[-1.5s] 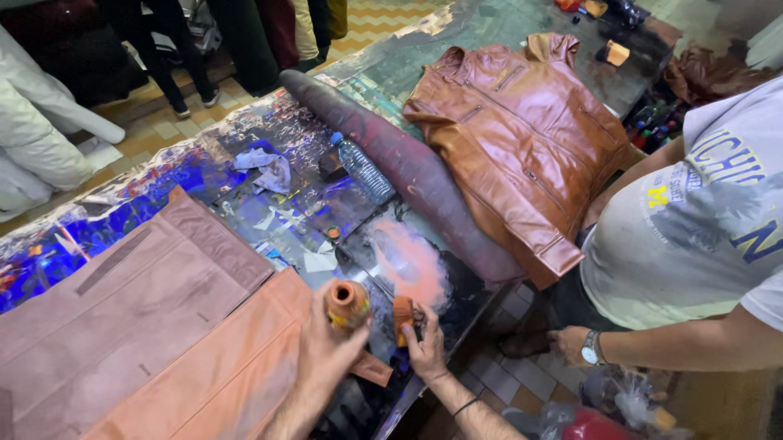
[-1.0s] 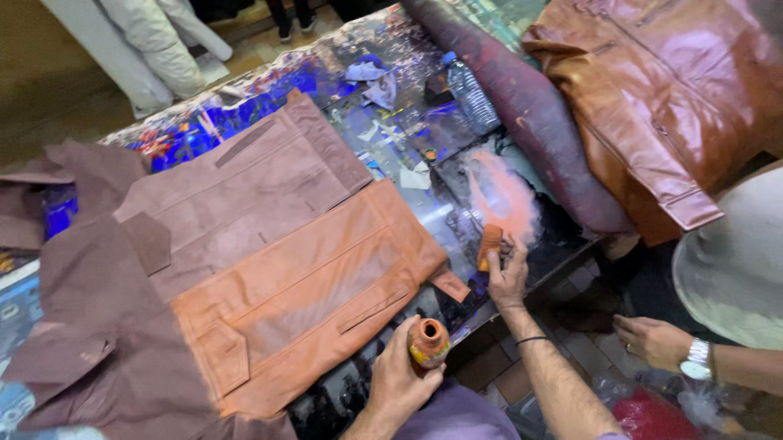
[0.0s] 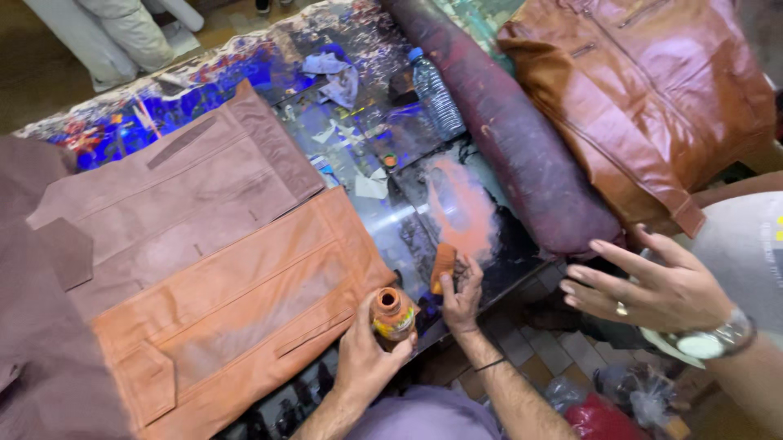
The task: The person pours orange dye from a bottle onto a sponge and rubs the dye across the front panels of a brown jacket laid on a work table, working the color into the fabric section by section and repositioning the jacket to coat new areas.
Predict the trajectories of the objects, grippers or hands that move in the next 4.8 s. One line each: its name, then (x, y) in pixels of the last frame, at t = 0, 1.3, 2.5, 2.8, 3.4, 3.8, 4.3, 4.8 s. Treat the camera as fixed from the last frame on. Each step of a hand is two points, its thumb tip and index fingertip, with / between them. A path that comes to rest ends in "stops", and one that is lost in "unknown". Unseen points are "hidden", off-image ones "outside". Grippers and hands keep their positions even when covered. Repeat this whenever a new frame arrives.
orange dye bottle: (393, 317) (408, 209) (402, 214) stops
orange-stained sponge: (443, 268) (482, 263) stops
left hand: (413, 337)/(378, 292) (420, 223)/(398, 186) (415, 225)/(397, 188) (413, 224)/(397, 195) stops
right hand: (443, 272)/(465, 250) (485, 270)/(499, 247) stops

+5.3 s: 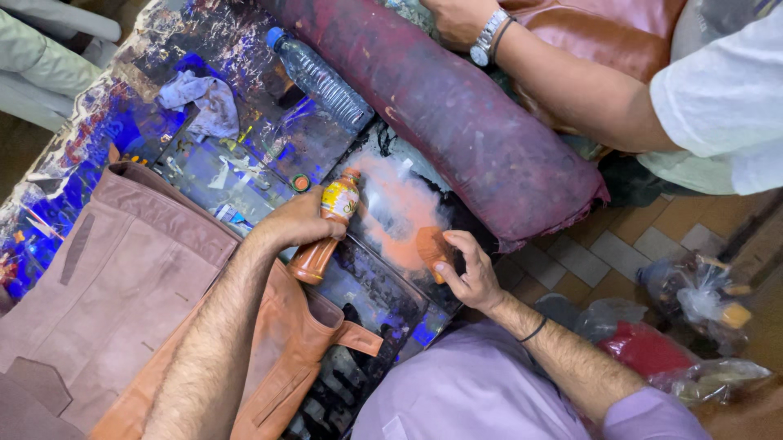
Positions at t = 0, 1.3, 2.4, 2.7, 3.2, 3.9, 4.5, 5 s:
orange dye bottle: (327, 227) (326, 226) (324, 228) (325, 228) (324, 230) (323, 233) (299, 215) (304, 112)
orange-stained sponge: (431, 249) (429, 250) (428, 252) (428, 252) (427, 253) (409, 209) (408, 224) (443, 260)
left hand: (342, 233)/(324, 202) (341, 234)/(330, 204) (340, 234)/(329, 205) (340, 234)/(329, 206) (339, 235)/(328, 207) (333, 248)/(332, 198) (312, 236)/(298, 182) (320, 110)/(282, 93)
right hand: (438, 264)/(450, 236) (436, 265)/(447, 236) (435, 267)/(446, 237) (435, 267)/(446, 238) (435, 268)/(445, 239) (418, 210)/(412, 191) (420, 214)/(405, 206) (456, 249)/(442, 235)

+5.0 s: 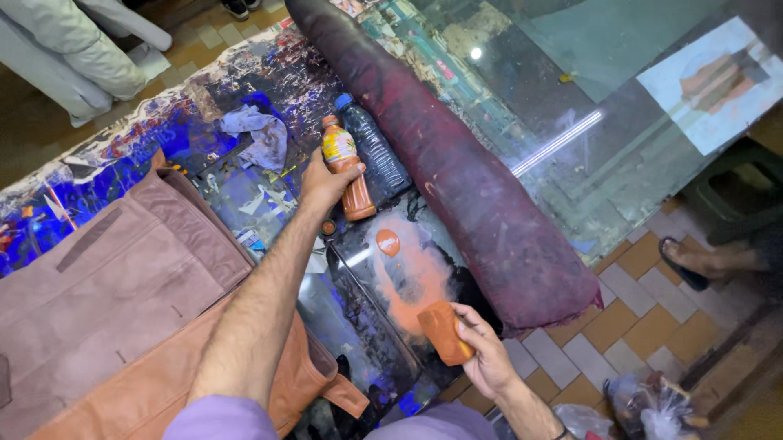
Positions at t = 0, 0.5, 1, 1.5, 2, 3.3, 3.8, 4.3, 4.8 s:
orange-stained sponge: (444, 332) (436, 261) (409, 241) (422, 259) (424, 260) (272, 424) (277, 439) (306, 434) outside
partly dyed mauve-brown jacket: (135, 342) (135, 342) (135, 342) (135, 342) (135, 342) (135, 342) (135, 342) (135, 342) (89, 396)
left hand: (362, 169)/(329, 146) (361, 191)/(315, 160) (297, 399)/(270, 382) outside/(297, 433) (326, 371)/(314, 363) outside outside outside (25, 437)/(29, 419)
right hand: (460, 324)/(447, 307) (438, 273)/(441, 252) (415, 258)/(409, 242) (432, 273)/(420, 258) (436, 274)/(426, 260) (278, 431)/(280, 386) outside/(286, 398) (311, 439)/(304, 404) outside

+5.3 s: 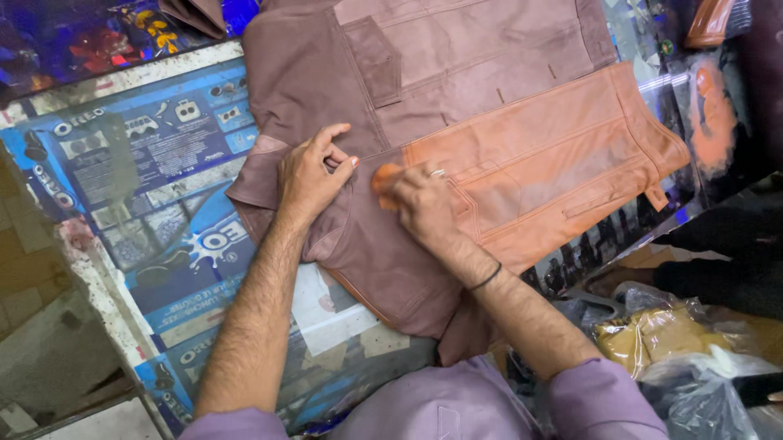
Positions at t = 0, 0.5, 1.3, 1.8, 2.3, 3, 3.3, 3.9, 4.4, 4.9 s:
orange-stained sponge: (388, 182) (397, 154) (407, 149) (373, 161) (383, 176) (394, 159) (374, 164) (364, 169) (360, 166) (357, 192)
left hand: (354, 162)/(345, 127) (354, 163)/(346, 126) (353, 164)/(344, 130) (331, 147)/(334, 116) (327, 173)/(338, 140) (334, 143)/(338, 111) (331, 141)/(335, 110) (326, 145)/(327, 108) (322, 170)/(319, 148) (315, 167)/(301, 141)
right hand: (403, 190)/(386, 183) (404, 178)/(389, 167) (409, 174)/(399, 166) (380, 184)/(369, 176) (389, 191)/(382, 182) (407, 172)/(393, 166) (382, 180)/(374, 172) (371, 186)/(360, 175) (373, 184)/(360, 171) (382, 199)/(367, 193)

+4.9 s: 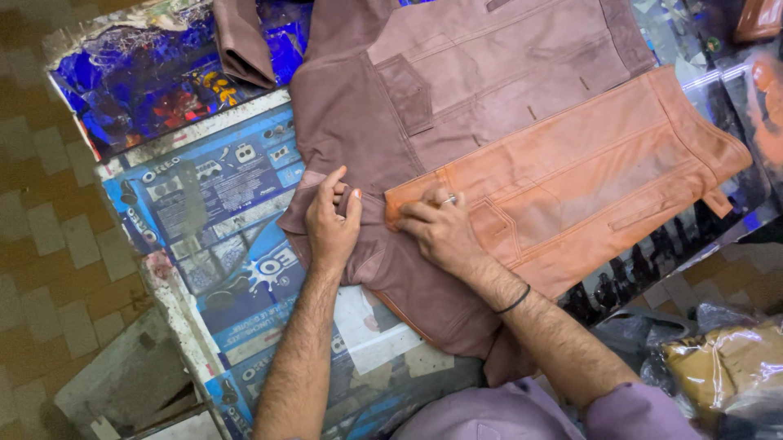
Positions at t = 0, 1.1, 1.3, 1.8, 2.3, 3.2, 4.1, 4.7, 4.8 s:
orange-stained sponge: (396, 214) (426, 207) (404, 219) (399, 231) (436, 175) (653, 119) (770, 111) (654, 186) (563, 224)
partly dyed mauve-brown jacket: (459, 159) (458, 159) (460, 160) (459, 162) (454, 159) (441, 161) (428, 159) (461, 143) (460, 149)
left hand: (356, 193)/(343, 170) (357, 195)/(336, 169) (356, 195)/(336, 169) (351, 197)/(329, 171) (347, 197)/(326, 170) (345, 264)/(331, 258) (320, 266)/(289, 272) (348, 243)/(305, 245) (365, 239)/(333, 231)
right hand: (421, 219)/(406, 215) (433, 227)/(420, 222) (416, 234)/(405, 227) (425, 240)/(411, 233) (435, 200)/(423, 190) (646, 140)/(664, 116) (771, 115)/(777, 102) (679, 181)/(664, 161) (577, 226)/(578, 200)

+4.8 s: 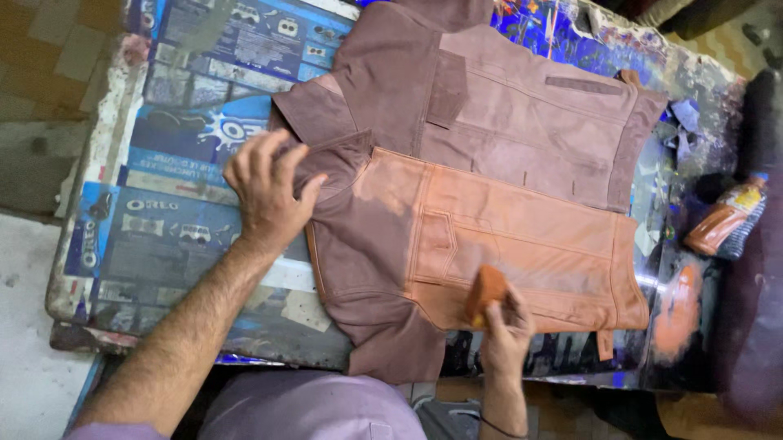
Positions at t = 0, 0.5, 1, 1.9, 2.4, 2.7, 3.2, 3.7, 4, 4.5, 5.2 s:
orange-stained sponge: (486, 295) (404, 225) (410, 215) (394, 252) (378, 214) (381, 208) (400, 227) (363, 198) (370, 192) (373, 186) (410, 199)
left hand: (326, 185)/(306, 155) (355, 289)/(340, 214) (357, 294)/(343, 217) (350, 280)/(341, 218) (350, 279)/(342, 219) (350, 279)/(341, 221) (353, 180)/(337, 159) (351, 164)/(330, 163) (351, 163)/(332, 159) (349, 164)/(329, 162) (349, 188)/(353, 148)
right hand: (495, 302)/(509, 283) (412, 247)/(400, 228) (416, 237)/(409, 225) (404, 268)/(394, 255) (388, 227)/(381, 213) (389, 225)/(382, 212) (401, 242)/(394, 233) (368, 215)/(362, 201) (378, 209)/(369, 194) (376, 205)/(372, 195) (400, 218)/(400, 203)

